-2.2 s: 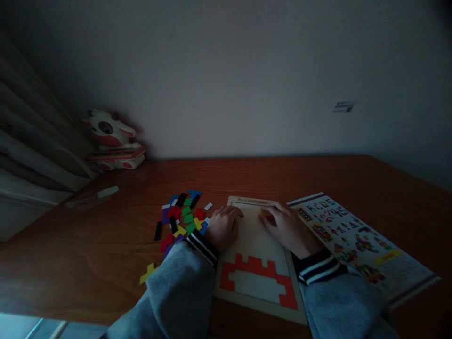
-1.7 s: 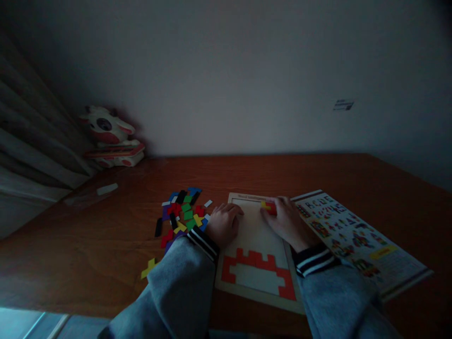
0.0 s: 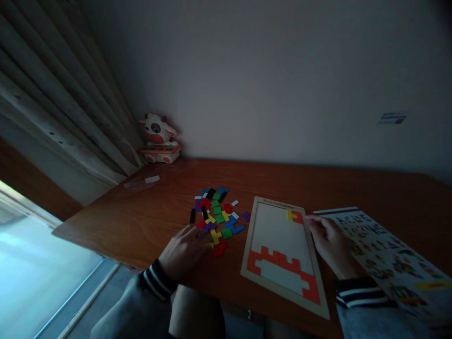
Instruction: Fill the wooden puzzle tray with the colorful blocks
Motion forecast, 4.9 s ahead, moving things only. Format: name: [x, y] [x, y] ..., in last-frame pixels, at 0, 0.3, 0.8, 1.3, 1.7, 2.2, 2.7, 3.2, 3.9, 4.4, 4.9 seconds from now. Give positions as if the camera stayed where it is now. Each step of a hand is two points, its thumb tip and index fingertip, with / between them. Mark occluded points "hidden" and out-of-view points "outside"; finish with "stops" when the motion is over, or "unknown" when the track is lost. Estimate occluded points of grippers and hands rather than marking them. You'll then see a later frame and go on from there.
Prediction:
black bar block: [205, 213] [205, 212] [206, 211] [211, 211] [241, 232] [261, 261] [268, 265] stops
left hand: [207, 243]/[214, 239] [202, 212]/[214, 208] [202, 212]/[214, 209] [207, 213]/[212, 210] [234, 236]/[237, 231] [265, 264]/[265, 259] [258, 270]/[261, 263] [258, 269]/[263, 262] [238, 251]/[244, 246] [193, 220]/[193, 221] [188, 218]/[190, 211]
right hand: [311, 221]/[308, 220] [311, 220]/[307, 220] [311, 221]/[307, 219] [314, 221]/[310, 220] [305, 246]/[303, 233] [280, 277]/[272, 262] [288, 282]/[276, 270] [282, 286]/[271, 269] [303, 280]/[305, 263] [305, 283]/[305, 268] [325, 275]/[323, 262]

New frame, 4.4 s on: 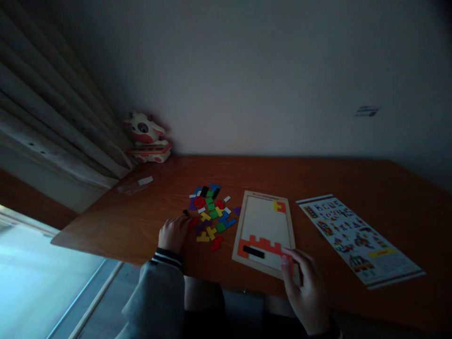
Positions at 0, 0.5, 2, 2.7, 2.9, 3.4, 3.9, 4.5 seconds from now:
black bar block: [186, 215] [186, 212] [272, 253] [269, 254] [268, 255] [269, 255] [274, 257] [274, 257]
left hand: [189, 218]/[189, 219] [184, 216]/[185, 210] [257, 260]/[265, 252] [259, 265]/[264, 252] [259, 265]/[263, 253] [259, 266]/[264, 253] [237, 247]/[244, 238] [216, 246]/[217, 236]
right hand: [284, 263]/[284, 251] [300, 255]/[298, 245] [281, 265]/[275, 248] [279, 267]/[268, 253] [279, 267]/[268, 252] [279, 267]/[269, 256] [289, 260]/[285, 246] [291, 258]/[287, 247]

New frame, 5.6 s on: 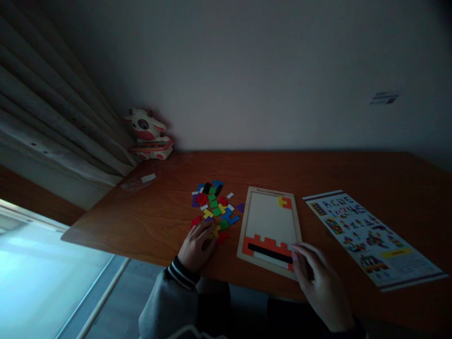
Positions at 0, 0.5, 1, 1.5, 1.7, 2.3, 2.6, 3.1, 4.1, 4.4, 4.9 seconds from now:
small white block: [230, 207] [230, 207] [230, 207] [230, 208] [232, 207] hidden hidden hidden [255, 253] [264, 257] [264, 257]
small white block: [230, 196] [230, 196] [230, 196] [230, 196] [230, 196] [230, 195] [230, 195] [230, 200] [260, 234] [274, 249] [270, 258]
small white block: [195, 193] [195, 193] [195, 193] [195, 193] [195, 193] [197, 195] [198, 195] [201, 203] hidden hidden [257, 253]
left hand: [216, 237]/[218, 226] [211, 233]/[217, 225] [212, 233]/[218, 228] [200, 221]/[206, 214] [191, 203]/[198, 196] [192, 200]/[199, 196] [195, 198]/[199, 197] [203, 205]/[203, 202] [206, 209]/[209, 208] [207, 211]/[210, 209] [255, 251]/[262, 252]
right hand: [294, 258]/[291, 246] [294, 259]/[291, 247] [276, 245]/[272, 234] [234, 210]/[228, 205] [233, 210]/[229, 207] [229, 196]/[230, 197] [230, 195]/[231, 197] [230, 199]/[232, 201] [261, 256]/[258, 256] [274, 253]/[272, 251] [276, 262]/[274, 256]

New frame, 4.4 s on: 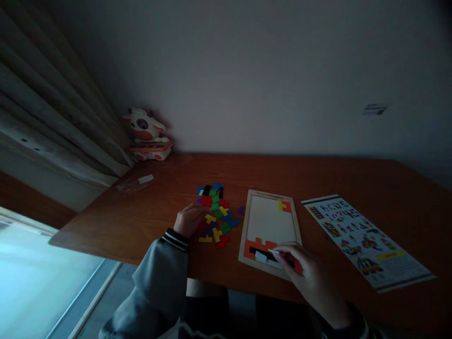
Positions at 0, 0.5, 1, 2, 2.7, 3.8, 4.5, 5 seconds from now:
small white block: [276, 252] [272, 262] [275, 268] [280, 265] hidden [290, 273] stops
small white block: hidden [260, 256] hidden hidden hidden [265, 265] stops
small white block: [205, 210] hidden hidden hidden hidden hidden [209, 229] [209, 229]
left hand: [208, 214]/[212, 212] [258, 255]/[264, 255] [274, 274]/[278, 265] [247, 257]/[263, 252] [247, 254]/[262, 249] [215, 227]/[215, 225] [255, 265]/[258, 254] [256, 275]/[255, 262]
right hand: [276, 257]/[274, 254] [279, 266]/[275, 260] [282, 274]/[277, 266] [289, 277]/[280, 263] [287, 280]/[278, 264] [300, 272]/[297, 250] [304, 269]/[300, 248] [303, 267]/[302, 249]

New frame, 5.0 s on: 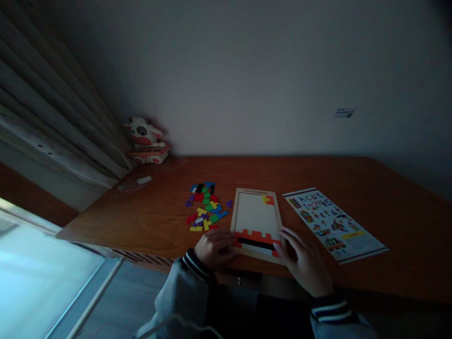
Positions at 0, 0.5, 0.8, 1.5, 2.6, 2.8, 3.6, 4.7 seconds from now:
yellow bar block with side tab: [206, 224] [206, 224] [206, 224] [206, 224] [206, 224] [206, 224] [205, 226] [280, 225]
left hand: [238, 254]/[238, 244] [238, 263]/[238, 238] [239, 262]/[239, 238] [239, 260]/[239, 238] [200, 223]/[204, 218] [197, 227]/[201, 220] [196, 228]/[199, 224] [204, 231]/[209, 226]
right hand: [278, 247]/[279, 233] [280, 246]/[280, 231] [281, 243]/[282, 229] [285, 245]/[283, 232] [289, 245]/[286, 232] [284, 243]/[282, 232] [207, 228]/[204, 226] [282, 228]/[281, 222]

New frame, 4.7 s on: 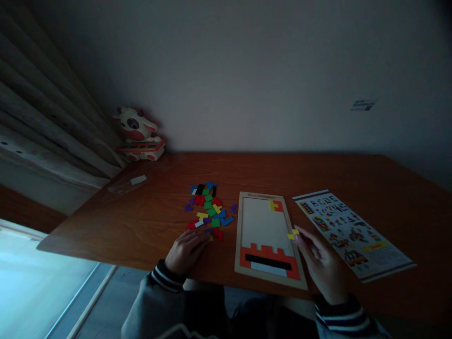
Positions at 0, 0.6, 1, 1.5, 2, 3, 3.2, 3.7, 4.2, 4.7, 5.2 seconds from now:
yellow bar block with side tab: [293, 234] [294, 235] [288, 240] [286, 241] [295, 237] [221, 251] [221, 251] [221, 251] [221, 251] hidden hidden
red block: [218, 234] [218, 234] [218, 234] [218, 234] [218, 234] [218, 233] [218, 233] [251, 235] [290, 238] [285, 247] [285, 248]
red block: [191, 225] [191, 225] [191, 225] [191, 225] [191, 225] [190, 229] [191, 229] [190, 228] [214, 228] [248, 235] [250, 238]
left hand: [206, 242]/[212, 236] [211, 239]/[215, 232] [210, 237]/[212, 227] [210, 237]/[215, 232] [226, 240]/[228, 232] [193, 229]/[194, 223] [192, 230]/[194, 225] [188, 231]/[193, 225] [211, 232]/[215, 226] [246, 237]/[251, 233] [248, 238]/[254, 236]
right hand: [296, 240]/[293, 230] [296, 240]/[296, 227] [293, 241]/[290, 232] [292, 241]/[290, 237] [301, 236]/[301, 233] [223, 237]/[222, 232] [219, 234]/[219, 231] [221, 226]/[216, 223] [293, 239]/[289, 234] [287, 244]/[282, 242] [286, 246]/[282, 243]

